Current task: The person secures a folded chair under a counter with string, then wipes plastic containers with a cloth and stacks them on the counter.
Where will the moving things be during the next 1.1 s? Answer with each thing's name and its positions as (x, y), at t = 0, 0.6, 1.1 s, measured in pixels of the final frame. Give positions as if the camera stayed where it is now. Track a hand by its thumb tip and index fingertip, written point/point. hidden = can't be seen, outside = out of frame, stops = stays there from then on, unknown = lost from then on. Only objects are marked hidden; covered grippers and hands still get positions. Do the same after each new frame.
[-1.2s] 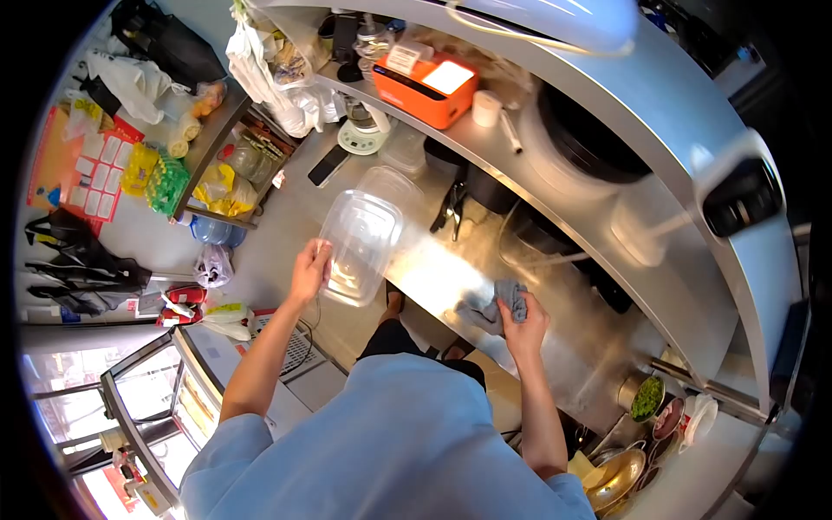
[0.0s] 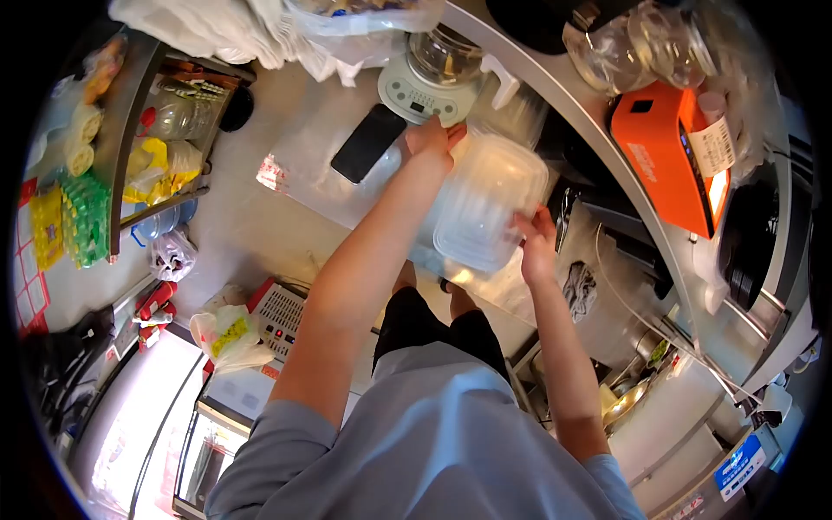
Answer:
clear plastic container: (489, 203) (502, 178) (504, 123)
left hand: (439, 112)/(446, 114) (440, 91)/(448, 95) (452, 109)/(446, 111)
right hand: (517, 217)/(522, 203) (529, 192)/(533, 183) (533, 140)/(535, 131)

